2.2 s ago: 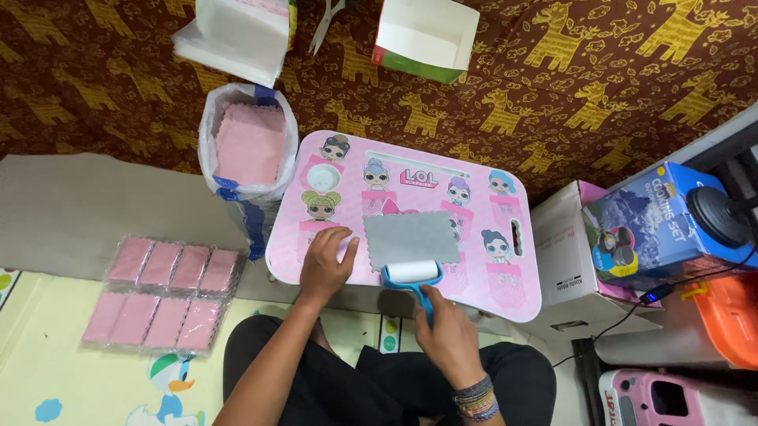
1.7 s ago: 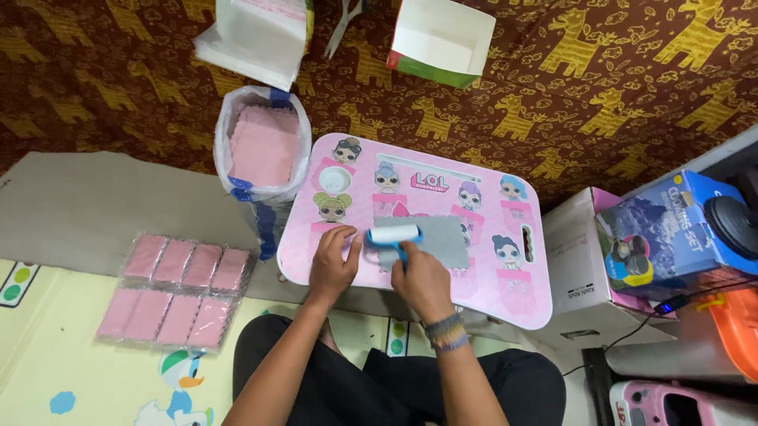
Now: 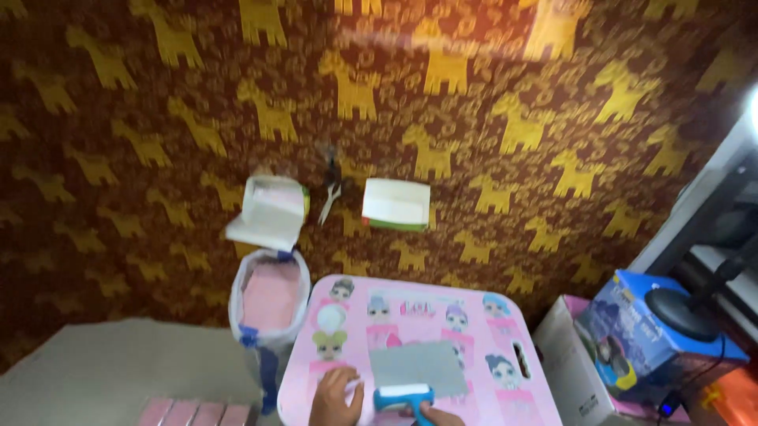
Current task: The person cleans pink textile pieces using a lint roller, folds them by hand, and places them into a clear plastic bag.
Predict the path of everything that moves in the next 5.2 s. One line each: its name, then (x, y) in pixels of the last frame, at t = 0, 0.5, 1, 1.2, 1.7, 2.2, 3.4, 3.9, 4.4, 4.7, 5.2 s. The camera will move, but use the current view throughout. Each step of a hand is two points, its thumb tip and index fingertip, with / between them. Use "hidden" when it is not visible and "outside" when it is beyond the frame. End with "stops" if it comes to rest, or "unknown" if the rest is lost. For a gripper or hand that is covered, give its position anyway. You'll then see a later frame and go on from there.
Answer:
blue lint roller: (407, 401) (412, 221) (393, 227) stops
pink and grey cloth with scalloped edges: (417, 369) (417, 369) (417, 369) (417, 369) (407, 374) (420, 391) (414, 382) stops
left hand: (359, 384)/(356, 378) (363, 383)/(355, 380) (357, 388)/(353, 384) (354, 389)/(351, 381) (346, 376)/(344, 369) (388, 404)/(394, 385) (398, 389)/(392, 370) stops
right hand: (421, 405)/(412, 409) (408, 246)/(403, 236) (397, 230)/(387, 241) (418, 239)/(398, 246) outside/(376, 365) outside/(402, 423) (431, 390)/(440, 370) stops

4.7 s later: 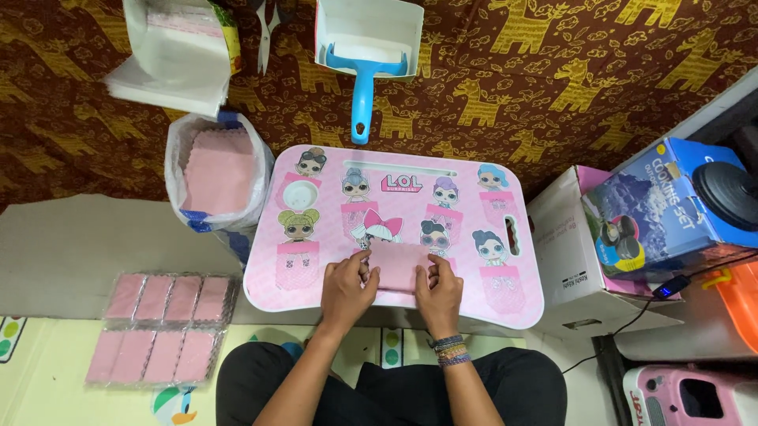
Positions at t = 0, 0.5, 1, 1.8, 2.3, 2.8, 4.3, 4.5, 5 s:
blue lint roller: (365, 72) (365, 72) (365, 72) (365, 72) (365, 72) (365, 72) (370, 86) (382, 38) (417, 258)
pink and grey cloth with scalloped edges: (398, 266) (398, 265) (397, 266) (393, 257) (388, 252) (387, 252) (396, 256) stops
left hand: (376, 271)/(371, 255) (376, 271)/(370, 255) (374, 271)/(370, 257) (374, 276)/(370, 264) (364, 287)/(355, 267) (367, 289)/(359, 271) (367, 271)/(366, 266) (373, 301)/(369, 276) (380, 332)/(381, 291)
right hand: (419, 269)/(428, 258) (420, 269)/(428, 258) (419, 268)/(426, 258) (412, 259)/(410, 247) (392, 276)/(395, 242) (386, 283)/(407, 230) (373, 100)/(363, 105) (379, 97)/(371, 86) (428, 284)/(431, 257)

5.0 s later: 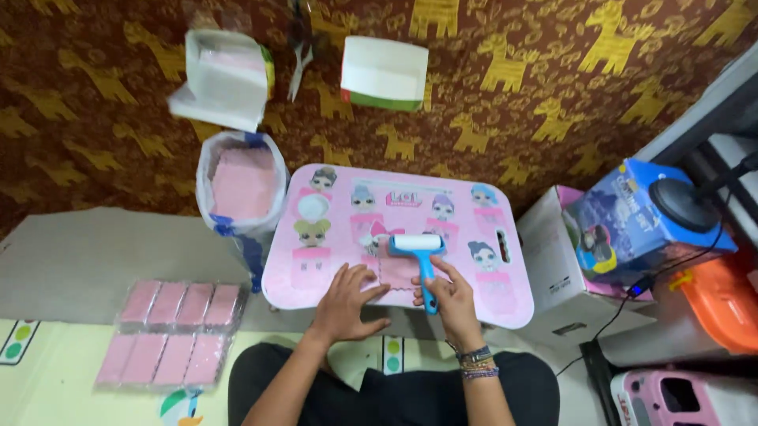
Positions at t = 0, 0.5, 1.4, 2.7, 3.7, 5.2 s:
blue lint roller: (419, 254) (423, 288) (410, 244) (429, 289) (419, 267) (407, 281)
left hand: (386, 324)/(387, 287) (383, 319)/(380, 280) (370, 287)/(359, 266) (376, 293)/(378, 274) (382, 300)/(377, 273) (376, 287)/(360, 251)
right hand: (428, 279)/(431, 257) (439, 318)/(438, 293) (429, 267)/(426, 245) (446, 320)/(444, 295) (427, 294)/(430, 273) (412, 315)/(417, 291)

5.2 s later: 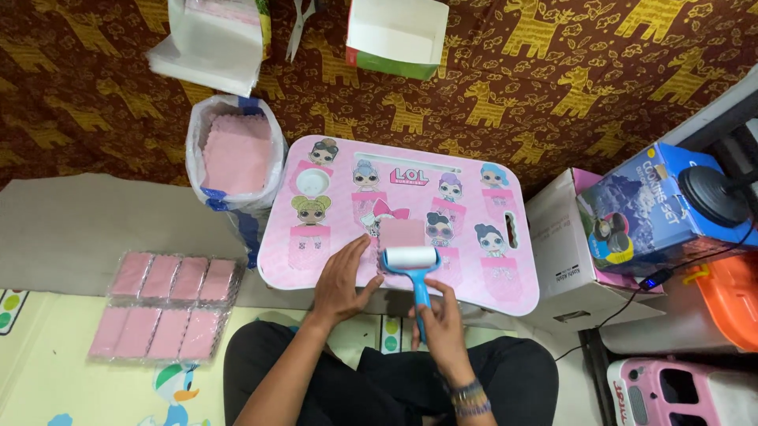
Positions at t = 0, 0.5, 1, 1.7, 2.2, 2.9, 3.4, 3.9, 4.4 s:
blue lint roller: (413, 270) (407, 270) (390, 235) (431, 283) (418, 233) (426, 283) (416, 234) (417, 221) (447, 179)
left hand: (382, 277)/(366, 238) (372, 268)/(356, 234) (371, 269)/(353, 234) (380, 273)/(380, 258) (381, 277)/(380, 260) (383, 275)/(380, 258) (383, 277)/(380, 260) (388, 282)/(383, 262) (377, 262)/(376, 256)
right hand: (419, 307)/(424, 282) (424, 299)/(422, 275) (400, 261)/(402, 240) (447, 321)/(446, 295) (422, 258)/(428, 238) (436, 317)/(439, 294) (423, 261)/(427, 241) (421, 243)/(417, 247) (466, 179)/(446, 190)

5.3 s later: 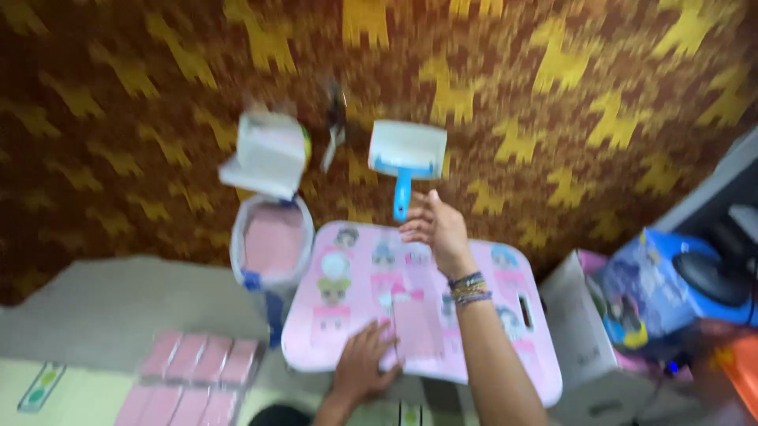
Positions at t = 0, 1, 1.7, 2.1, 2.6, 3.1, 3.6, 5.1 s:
pink and grey cloth with scalloped edges: (418, 329) (411, 342) (412, 331) (411, 329) (411, 329) (411, 327) (420, 332) (417, 331)
left hand: (400, 363)/(394, 339) (389, 374)/(397, 341) (400, 335)/(389, 337) (401, 330)/(389, 337) (400, 329)/(388, 334) (399, 331)/(386, 339) (398, 348)/(387, 335) (397, 344)/(398, 328)
right hand: (434, 193)/(413, 197) (437, 369)/(426, 351) (431, 327)/(435, 329) (429, 322)/(436, 320) (428, 322)/(436, 316) (422, 331)/(430, 328) (428, 331)/(425, 305) (410, 180)/(405, 174)

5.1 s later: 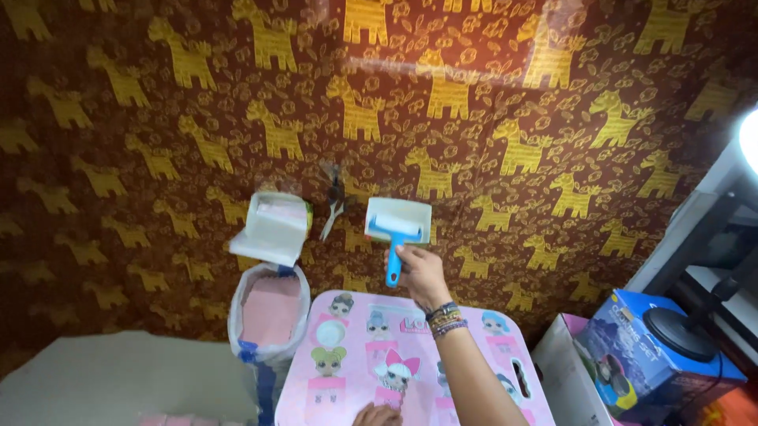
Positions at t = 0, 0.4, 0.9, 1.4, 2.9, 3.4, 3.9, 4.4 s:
blue lint roller: (397, 238) (431, 310) (431, 378) (409, 365) (427, 358) (432, 385) (420, 374) (418, 368)
left hand: (395, 417)/(396, 399) outside/(404, 417) outside/(418, 425) outside outside/(378, 401) outside/(430, 420) stops
right hand: (401, 247)/(397, 243) (460, 331)/(451, 308) (454, 387)/(447, 375) (430, 373)/(423, 362) (440, 379)/(437, 360) (447, 399)/(446, 382) (428, 385)/(429, 373) (424, 379)/(425, 368)

